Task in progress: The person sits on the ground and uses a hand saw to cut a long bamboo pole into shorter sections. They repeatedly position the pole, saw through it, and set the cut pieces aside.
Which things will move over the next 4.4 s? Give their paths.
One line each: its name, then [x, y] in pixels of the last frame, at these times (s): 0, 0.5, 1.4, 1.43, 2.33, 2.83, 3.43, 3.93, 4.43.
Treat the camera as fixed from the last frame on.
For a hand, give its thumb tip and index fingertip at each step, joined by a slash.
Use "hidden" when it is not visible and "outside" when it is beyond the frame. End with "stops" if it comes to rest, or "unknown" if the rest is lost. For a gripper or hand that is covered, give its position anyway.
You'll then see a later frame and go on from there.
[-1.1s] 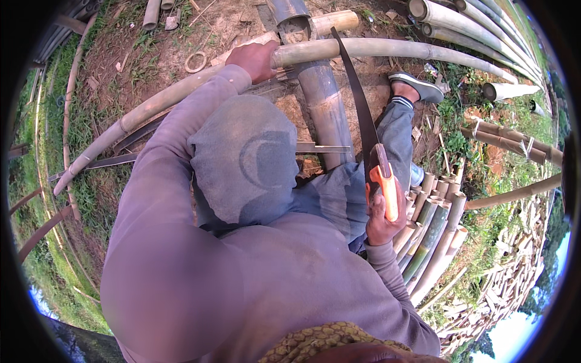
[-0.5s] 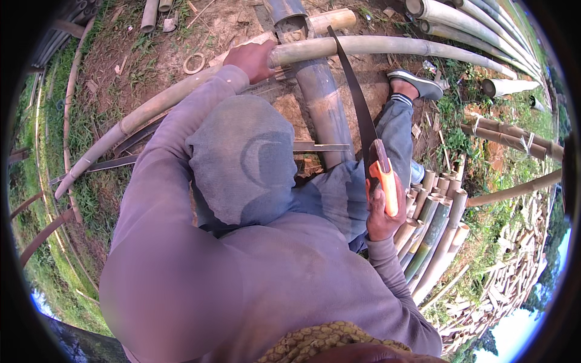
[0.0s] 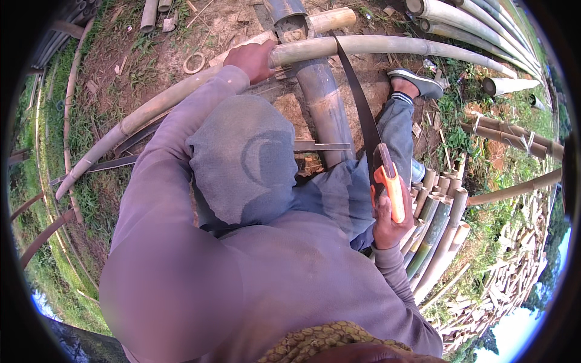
hand saw with orange handle: [373, 145] [366, 128] [348, 48] [350, 54] [360, 111] [366, 134] [360, 112] [360, 123] [361, 115]
long bamboo pole: [398, 45] [398, 44] [408, 52] [408, 49] [399, 46] stops
right hand: [382, 185]/[396, 166] [377, 176]/[391, 157] [358, 82]/[368, 67] [361, 95]/[371, 80] [370, 150]/[380, 135] [372, 170]/[385, 153] [369, 150]/[380, 135] [369, 156]/[381, 141] [368, 145]/[381, 130]

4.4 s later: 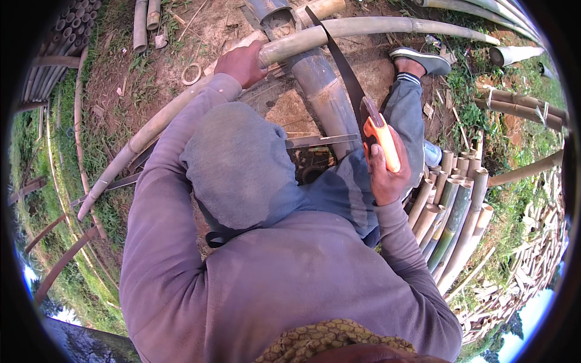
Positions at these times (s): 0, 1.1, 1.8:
hand saw with orange handle: [360, 102] [373, 67] [393, 74]
long bamboo pole: [386, 25] [415, 24] [415, 24]
short bamboo section: hidden outside [294, 13]
left hand: [263, 70]/[256, 50] [277, 28]/outside [269, 50]/[251, 13]
right hand: [372, 133]/[384, 115] [404, 105]/[396, 91] [381, 102]/[401, 89]

